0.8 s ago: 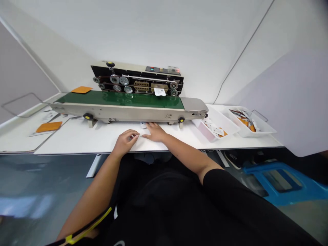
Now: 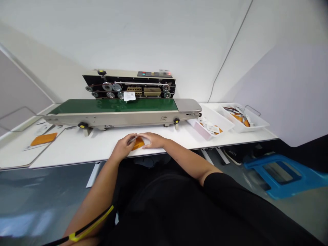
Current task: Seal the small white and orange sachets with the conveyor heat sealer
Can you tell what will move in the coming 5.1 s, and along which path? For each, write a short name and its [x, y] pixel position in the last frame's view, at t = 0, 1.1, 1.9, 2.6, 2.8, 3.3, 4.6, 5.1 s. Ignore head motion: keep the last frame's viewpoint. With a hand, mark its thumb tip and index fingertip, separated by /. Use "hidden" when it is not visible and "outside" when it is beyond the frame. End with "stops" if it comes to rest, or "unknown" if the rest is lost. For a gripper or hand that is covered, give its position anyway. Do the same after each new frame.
orange sachet: [138, 143] [166, 102] [131, 98] stops
white sachet: [145, 141] [126, 137] [127, 135] [171, 89] [173, 92] [166, 96] stops
left hand: [135, 140]/[137, 136] [127, 136]/[125, 134] [130, 137]/[127, 136] [132, 139]/[132, 136] [131, 139]/[132, 137] [132, 139]/[133, 137] stops
right hand: [142, 148]/[136, 136] [174, 96]/[176, 94] [171, 94]/[171, 92] [170, 97]/[169, 95] [175, 97]/[176, 95] [173, 93]/[174, 92] unknown

